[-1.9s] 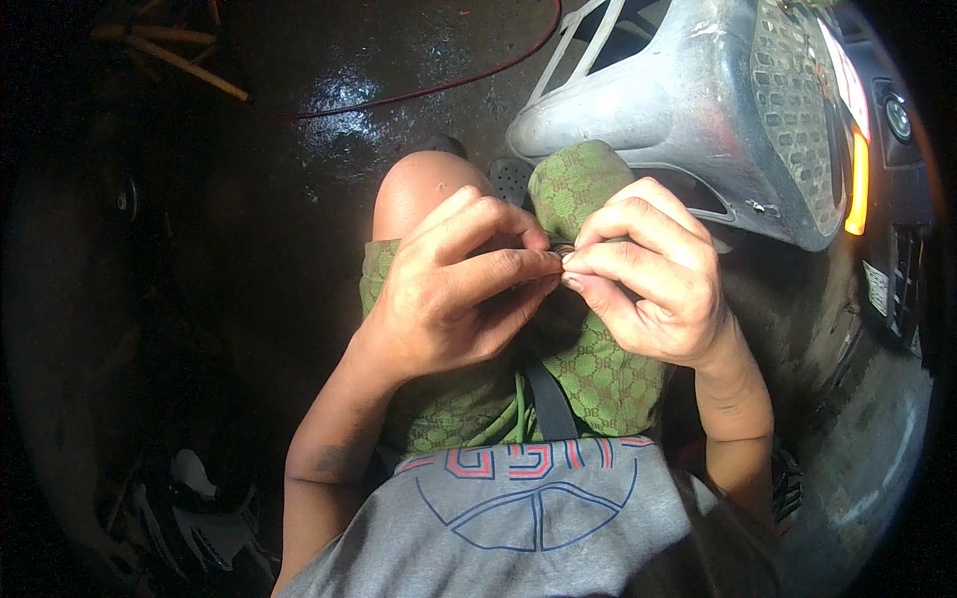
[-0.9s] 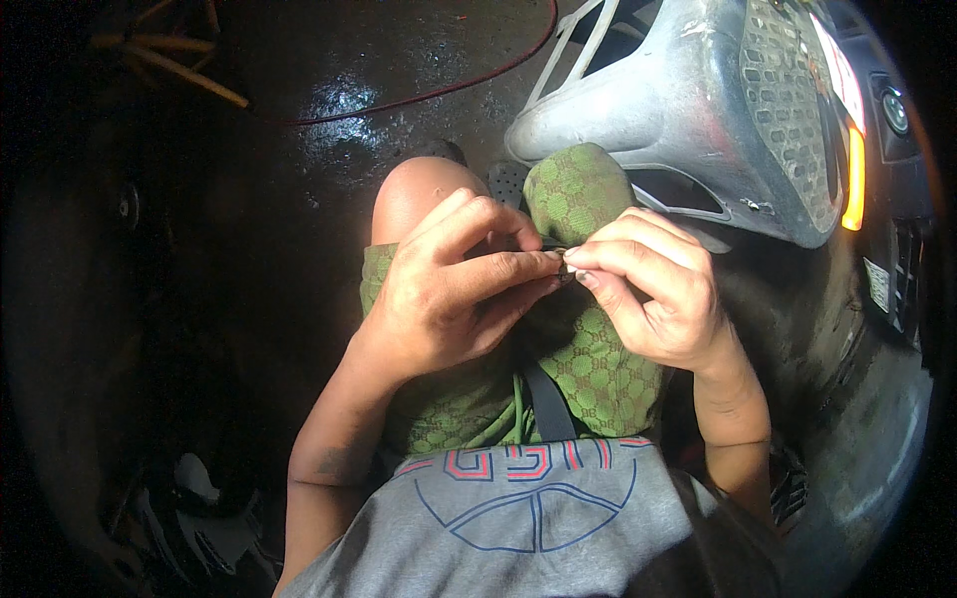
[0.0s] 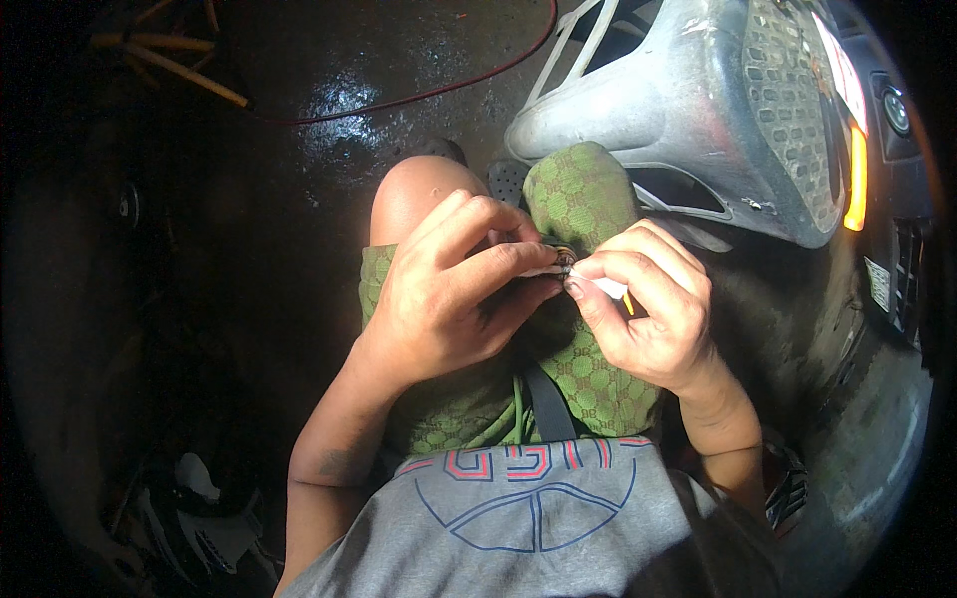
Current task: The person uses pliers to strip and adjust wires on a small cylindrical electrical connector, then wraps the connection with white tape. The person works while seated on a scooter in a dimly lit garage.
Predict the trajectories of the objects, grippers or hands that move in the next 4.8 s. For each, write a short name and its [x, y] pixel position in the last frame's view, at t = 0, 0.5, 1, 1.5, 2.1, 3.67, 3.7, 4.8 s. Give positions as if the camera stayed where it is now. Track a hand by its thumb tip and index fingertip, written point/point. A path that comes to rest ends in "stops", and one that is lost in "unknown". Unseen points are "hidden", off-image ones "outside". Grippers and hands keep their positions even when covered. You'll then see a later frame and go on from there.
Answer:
white cotton strip: [595, 281] [565, 269] [552, 272] [583, 278] [582, 278] [587, 282] [587, 282] hidden

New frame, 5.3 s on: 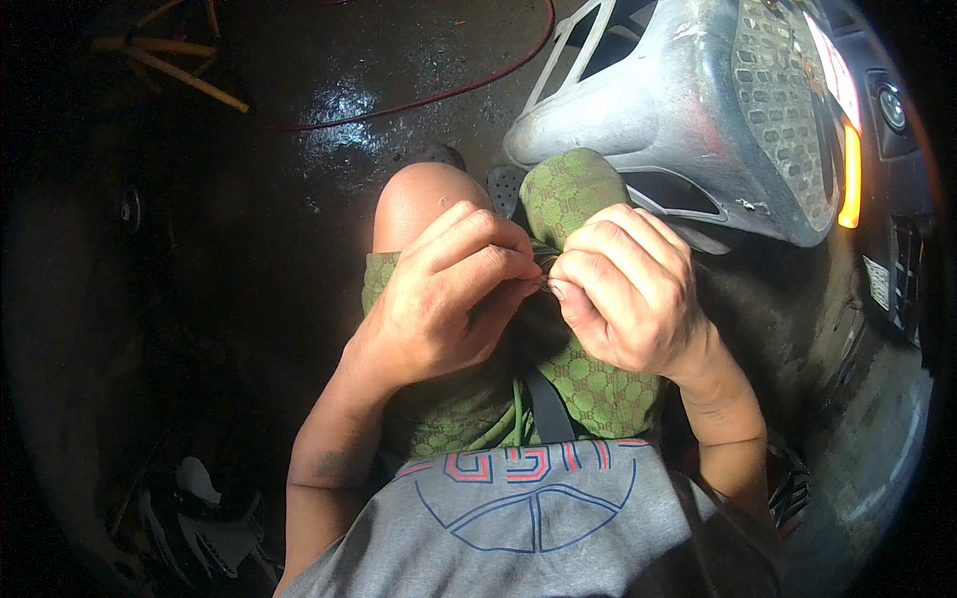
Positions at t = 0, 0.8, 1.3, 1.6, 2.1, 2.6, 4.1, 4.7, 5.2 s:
black and red box device with metal connector: [543, 269] [546, 274] [538, 243] [505, 186] [425, 139] [423, 220] [409, 234] [400, 234] [394, 231]
white cotton strip: hidden [579, 276] [573, 234] [590, 136] [454, 9] [456, 159] [453, 121] [449, 121] [423, 136]
left hand: [518, 285]/[530, 273] [517, 286]/[523, 262] [515, 265]/[522, 217] [463, 126]/[518, 74] [339, 39]/[480, 50] [373, 167]/[461, 171] [355, 144]/[461, 181] [341, 152]/[449, 181] [329, 155]/[429, 173]
right hand: [561, 286]/[567, 267] [566, 311]/[572, 251] [549, 258]/[556, 211] [529, 180]/[544, 105] outside [475, 159]/[471, 108] [518, 93]/[498, 96] [643, 47]/[616, 37] [874, 107]/[875, 101]

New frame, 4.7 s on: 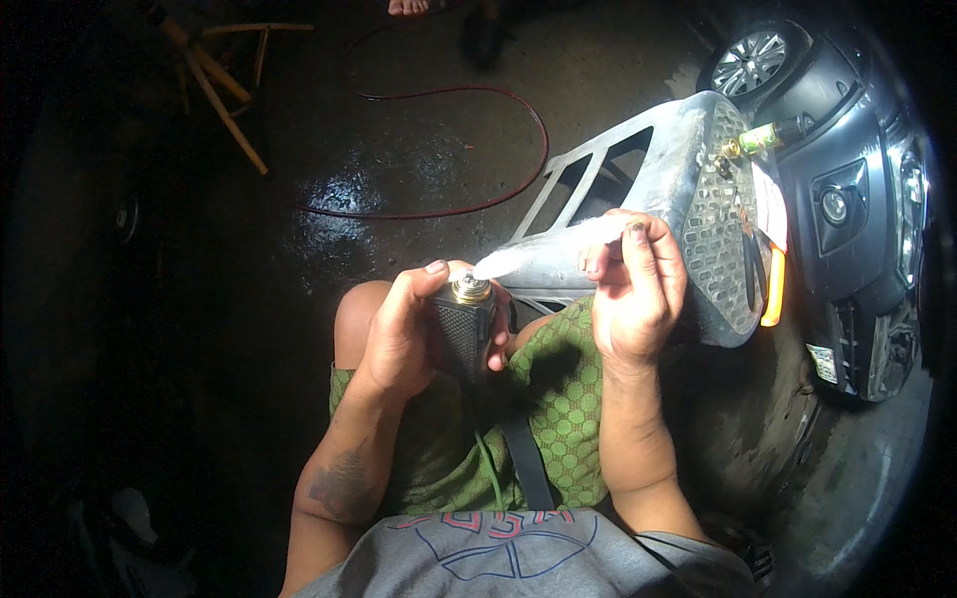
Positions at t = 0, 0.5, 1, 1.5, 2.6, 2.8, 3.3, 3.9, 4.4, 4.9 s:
black and red box device with metal connector: [462, 332] [451, 329] [468, 305] [486, 342] [484, 348] [488, 348] [486, 340] [489, 339] [500, 334] [490, 327]
white cotton strip: [505, 262] [482, 267] [485, 222] [534, 304] [528, 310] [535, 310] [530, 299] [531, 296] [545, 293] [525, 274]
left hand: [433, 266]/[497, 301] [413, 262]/[480, 293] [458, 290]/[483, 246] [461, 310]/[513, 312] [460, 296]/[516, 321] [467, 298]/[518, 319] [464, 290]/[517, 311] [469, 290]/[517, 313] [489, 296]/[522, 304] [471, 282]/[512, 290]
right hand: [630, 231]/[616, 223] [795, 228]/[799, 221] [519, 353]/[526, 318] [568, 330]/[570, 270] [593, 281]/[574, 255] [583, 283]/[570, 255] [581, 277]/[568, 261] [582, 267]/[567, 246] [600, 258]/[588, 266] [564, 270]/[575, 212]

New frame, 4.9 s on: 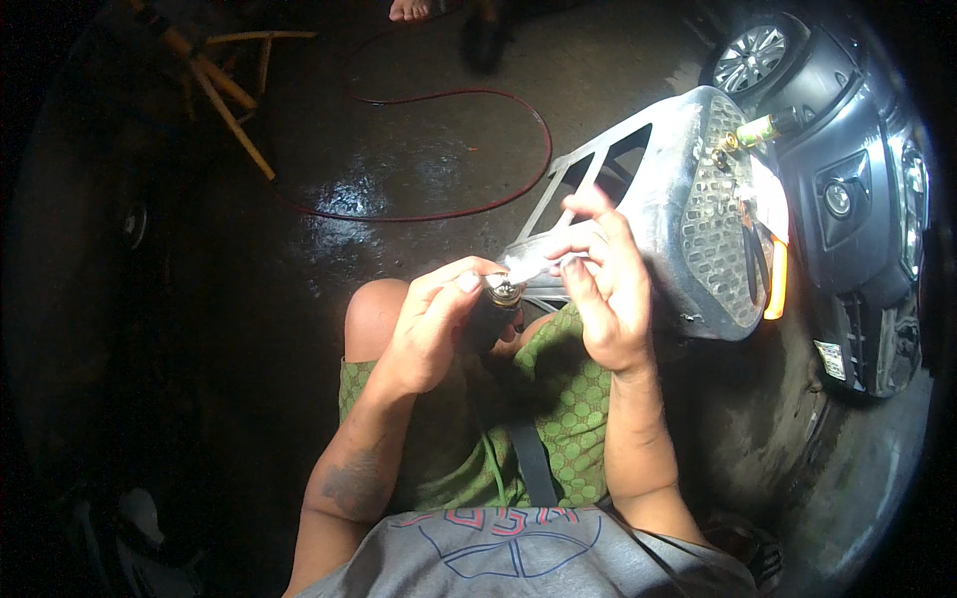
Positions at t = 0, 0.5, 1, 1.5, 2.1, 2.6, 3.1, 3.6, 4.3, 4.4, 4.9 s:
black and red box device with metal connector: [492, 320] [503, 328] [501, 325] [502, 326] [503, 328] [500, 330] [498, 330] [502, 328] [483, 268] [487, 275] [580, 266]
white cotton strip: [526, 269] [549, 289] [535, 288] [535, 285] [534, 291] [534, 288] [530, 286] [533, 285] [482, 210] [495, 227] [594, 202]
left hand: [472, 277]/[513, 285] [491, 288]/[524, 299] [483, 286]/[523, 300] [480, 281]/[528, 296] [487, 284]/[528, 301] [478, 282]/[527, 297] [472, 279]/[524, 296] [470, 278]/[522, 292] [505, 296]/[466, 209] [512, 301]/[477, 213] [277, 255]/[262, 241]
right hand: [564, 264]/[574, 208] [594, 255]/[576, 246] [565, 274]/[561, 246] [595, 255]/[584, 256] [565, 276]/[557, 247] [618, 254]/[607, 236] [631, 241]/[611, 236] [646, 240]/[612, 238] [502, 305]/[524, 229] [479, 318]/[503, 239] [592, 237]/[586, 223]

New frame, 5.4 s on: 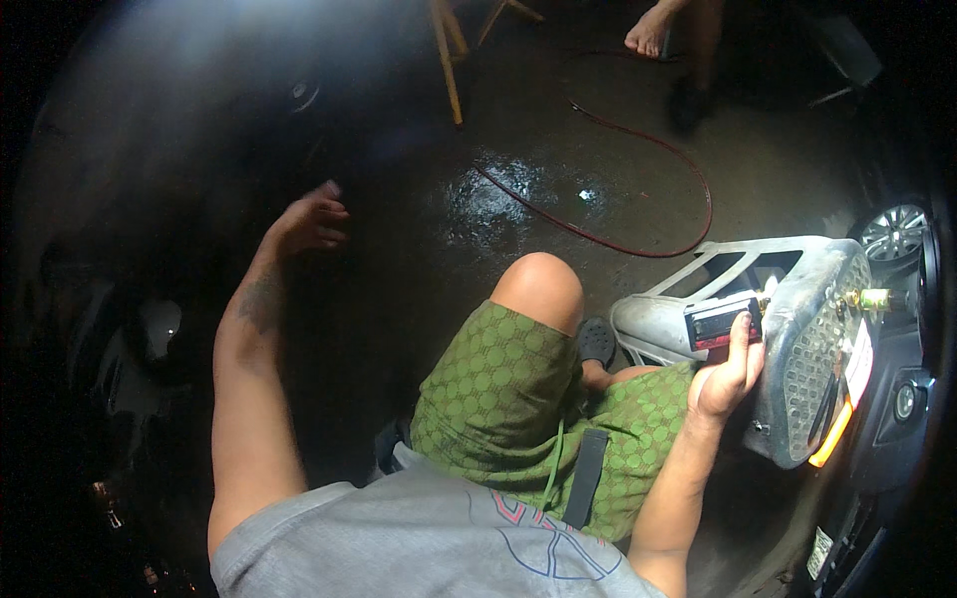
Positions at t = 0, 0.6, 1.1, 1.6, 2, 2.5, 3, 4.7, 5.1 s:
black and red box device with metal connector: [724, 324] [716, 315] [660, 334] [646, 340] [650, 343] [653, 342] [657, 339] [655, 338] [641, 326]
white cotton strip: [769, 287] [763, 282] [687, 299] [673, 314] [682, 324] [684, 332] [695, 325] [697, 310] [652, 277]
left hand: [336, 199]/[338, 211] [564, 220]/[552, 190] [654, 280]/[679, 293] [655, 270]/[674, 315] [664, 272]/[673, 328] [662, 286]/[678, 330] [664, 280]/[683, 317] [660, 280]/[677, 316] [643, 258]/[668, 303]
right hand: [743, 319]/[749, 297] [727, 311]/[745, 291] [650, 337]/[677, 298] [679, 341]/[693, 321] [696, 341]/[700, 328] [753, 335]/[744, 326] [739, 334]/[737, 314] [692, 308]/[725, 272] [757, 260]/[795, 209]

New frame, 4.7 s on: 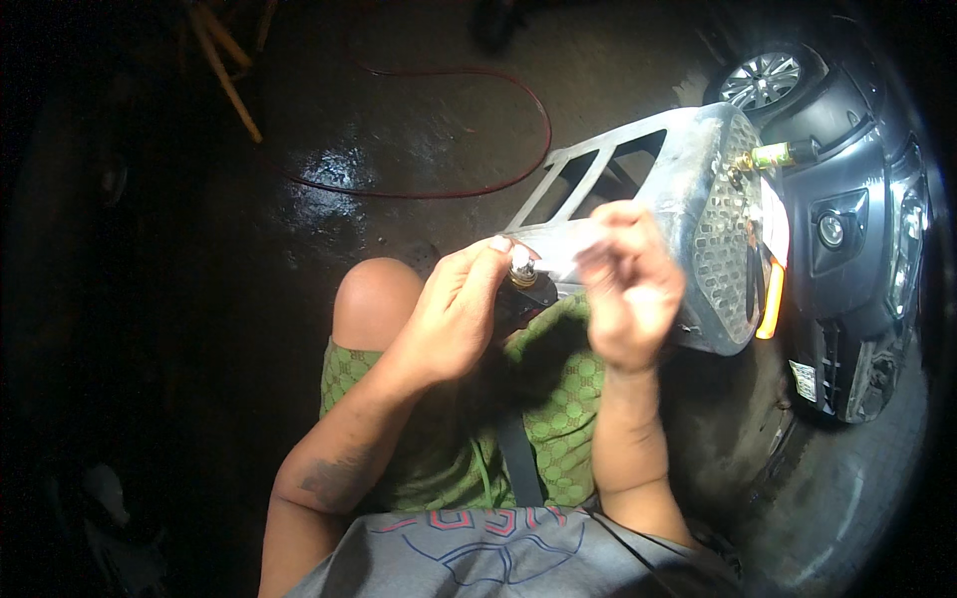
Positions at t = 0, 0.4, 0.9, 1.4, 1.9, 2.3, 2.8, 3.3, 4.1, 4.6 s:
black and red box device with metal connector: [522, 303] [501, 293] [502, 293] [506, 295] [509, 296] [507, 296] [503, 295] [508, 297] [484, 280] [445, 260]
white cotton strip: [558, 257] [491, 233] [526, 237] [526, 237] [540, 235] [532, 226] [532, 234] [542, 230] [497, 211] [436, 178]
left hand: [498, 239]/[539, 264] [471, 218]/[523, 252] [472, 220]/[522, 248] [482, 223]/[528, 259] [480, 219]/[527, 255] [479, 221]/[527, 253] [474, 218]/[525, 254] [484, 221]/[533, 265] [450, 206]/[504, 235] [361, 177]/[469, 202]
right hand: [550, 256]/[577, 198] [616, 160]/[646, 90] [554, 255]/[564, 230] [612, 213]/[604, 217] [555, 245]/[553, 222] [543, 226]/[541, 214] [547, 244]/[557, 230] [566, 234]/[572, 204] [563, 93]/[551, 74] [608, 200]/[593, 180]

